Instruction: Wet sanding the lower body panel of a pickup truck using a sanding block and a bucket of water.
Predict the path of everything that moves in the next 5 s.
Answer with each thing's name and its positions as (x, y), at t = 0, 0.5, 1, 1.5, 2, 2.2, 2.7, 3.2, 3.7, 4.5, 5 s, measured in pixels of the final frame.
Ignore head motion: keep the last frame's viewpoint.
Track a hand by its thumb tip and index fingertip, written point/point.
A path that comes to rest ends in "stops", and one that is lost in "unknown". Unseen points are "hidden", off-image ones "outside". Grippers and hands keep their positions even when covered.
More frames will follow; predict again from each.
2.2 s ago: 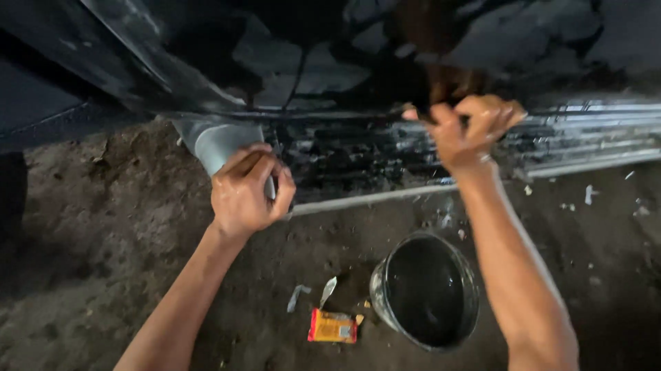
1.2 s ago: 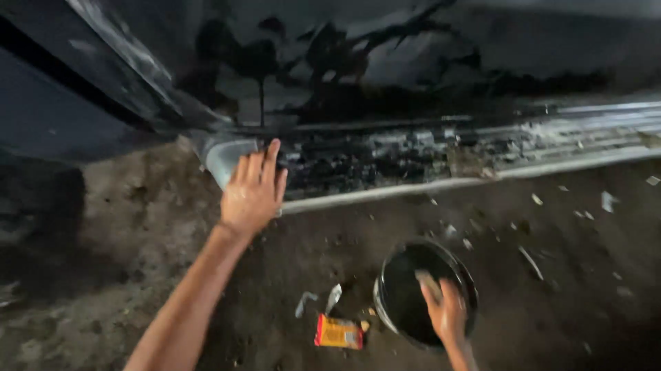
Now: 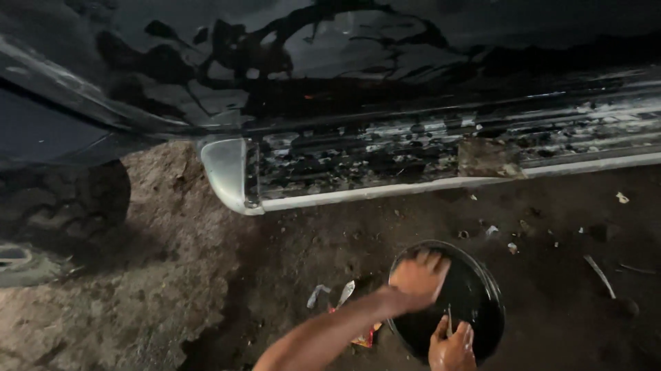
dark sanding block: (449, 323) (454, 325) (449, 305) (350, 134) (388, 117) (277, 126) (303, 112) (235, 118) (296, 139) (438, 305) (437, 303)
left hand: (437, 279)/(440, 260) (445, 286)/(433, 297) (227, 150)/(228, 134) (240, 160)/(242, 155) (239, 151)/(239, 148) (236, 151)/(236, 147) (234, 150)/(231, 149) (232, 153)/(228, 150) (233, 157)/(230, 157) (276, 132)/(207, 114) (258, 141)/(227, 117)
right hand: (444, 317)/(456, 327) (446, 319)/(458, 332) (440, 306)/(455, 317) (364, 126)/(364, 117) (354, 120)/(377, 121) (326, 120)/(337, 125) (286, 106)/(304, 117) (249, 111)/(253, 113) (290, 137)/(296, 139) (430, 304)/(443, 315) (431, 302)/(444, 311)

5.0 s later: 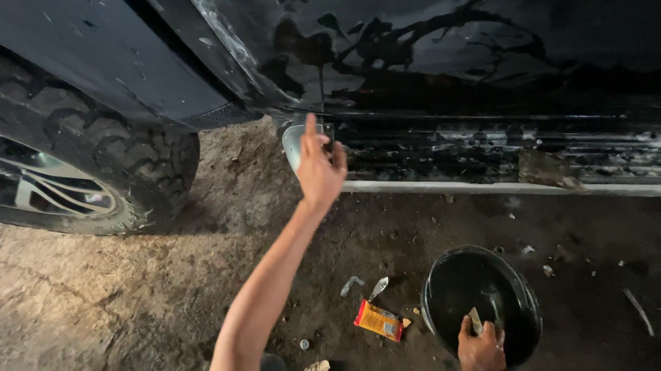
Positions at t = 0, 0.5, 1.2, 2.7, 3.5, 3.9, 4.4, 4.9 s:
dark sanding block: (475, 322) (445, 256) (326, 106) (325, 95) (352, 88) (321, 89) (379, 77) (334, 87)
left hand: (338, 146)/(316, 122) (326, 151)/(324, 143) (314, 147)/(313, 138) (317, 139)/(315, 131) (314, 135)/(314, 129) stops
right hand: (468, 319)/(481, 329) (433, 256)/(448, 250) (309, 95)/(321, 98) (318, 92)/(337, 90) (333, 87)/(352, 82) (320, 88)/(334, 83) (350, 81)/(369, 71) (338, 88)/(354, 82)

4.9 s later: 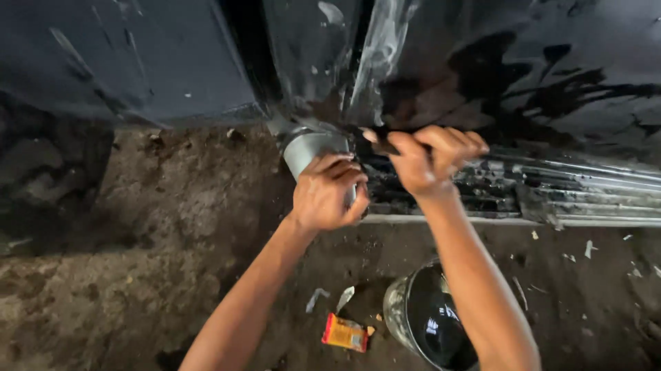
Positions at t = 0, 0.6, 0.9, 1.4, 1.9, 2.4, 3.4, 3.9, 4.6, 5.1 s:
dark sanding block: (384, 142) (389, 150) (423, 158) (376, 159) (377, 168) (423, 350) (424, 360) (426, 360) (419, 353) (414, 354)
worn sandpaper sheet: (537, 205) (537, 205) (537, 205) (537, 205) (537, 205) (537, 205) (537, 205) (537, 205) (472, 272) (469, 262)
left hand: (362, 192)/(360, 182) (362, 193)/(360, 184) (364, 195)/(364, 184) (370, 198)/(374, 189) (371, 197)/(374, 190) (363, 199)/(370, 184) (496, 305)/(495, 289) (380, 352)/(379, 347) (376, 279)/(373, 266) (381, 264)/(371, 253)
right hand: (389, 145)/(414, 149) (411, 149)/(422, 157) (419, 150)/(434, 155) (405, 159)/(415, 164) (427, 156)/(423, 156) (422, 345)/(427, 350) (420, 362)/(429, 363) (427, 362)/(433, 364) (417, 363)/(428, 358) (412, 364)/(421, 358)

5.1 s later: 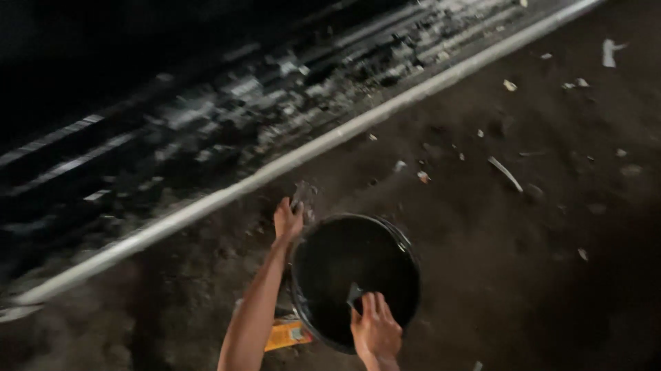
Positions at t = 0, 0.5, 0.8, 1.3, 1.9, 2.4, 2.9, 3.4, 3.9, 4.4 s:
dark sanding block: (355, 297) (368, 305) (372, 297) (362, 297) (359, 299) (355, 296) (352, 282) (258, 135) (308, 81) (418, 33)
worn sandpaper sheet: (303, 197) (339, 310) hidden hidden hidden hidden hidden hidden hidden hidden
left hand: (302, 204)/(289, 197) (345, 295)/(345, 282) (353, 277)/(355, 266) (359, 229)/(345, 240) (394, 45)/outside (292, 138)/(302, 75) outside outside outside outside
right hand: (353, 310)/(365, 297) (366, 311)/(380, 294) (367, 306)/(382, 296) (355, 312)/(373, 297) (345, 309)/(369, 296) (342, 306)/(361, 293) (349, 295)/(356, 276) (251, 98)/(274, 113) (322, 50)/(331, 47) (419, 13)/(415, 15)

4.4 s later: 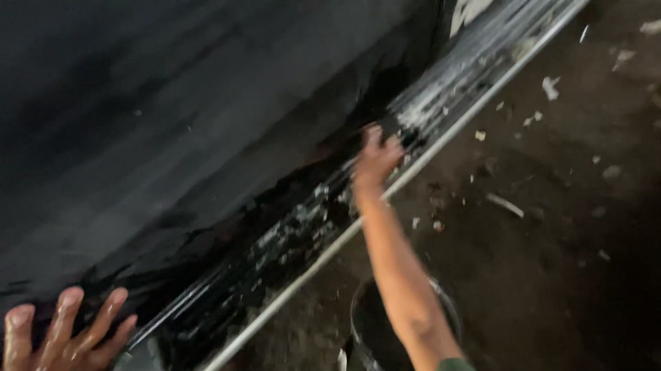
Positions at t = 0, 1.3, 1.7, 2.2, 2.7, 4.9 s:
dark sanding block: (386, 132) (390, 118) (346, 163) hidden hidden hidden
left hand: (113, 336)/(123, 305) (130, 321)/(132, 280) (130, 316)/(129, 273) (110, 352)/(75, 329) (144, 341)/(100, 333) (124, 324)/(150, 297)
right hand: (382, 123)/(380, 124) (375, 132)/(388, 126) (336, 167)/(351, 155) (293, 209)/(298, 191) (245, 257)/(258, 239) unknown

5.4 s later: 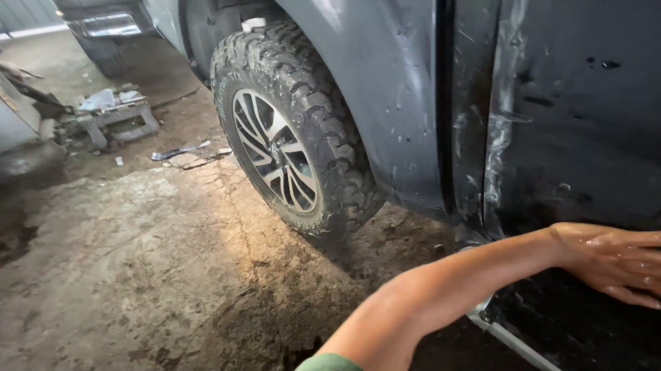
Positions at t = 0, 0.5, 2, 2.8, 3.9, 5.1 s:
left hand: (626, 280)/outside (614, 293)/outside (619, 301)/outside (569, 272)/(630, 276) (601, 277)/outside (610, 291)/outside

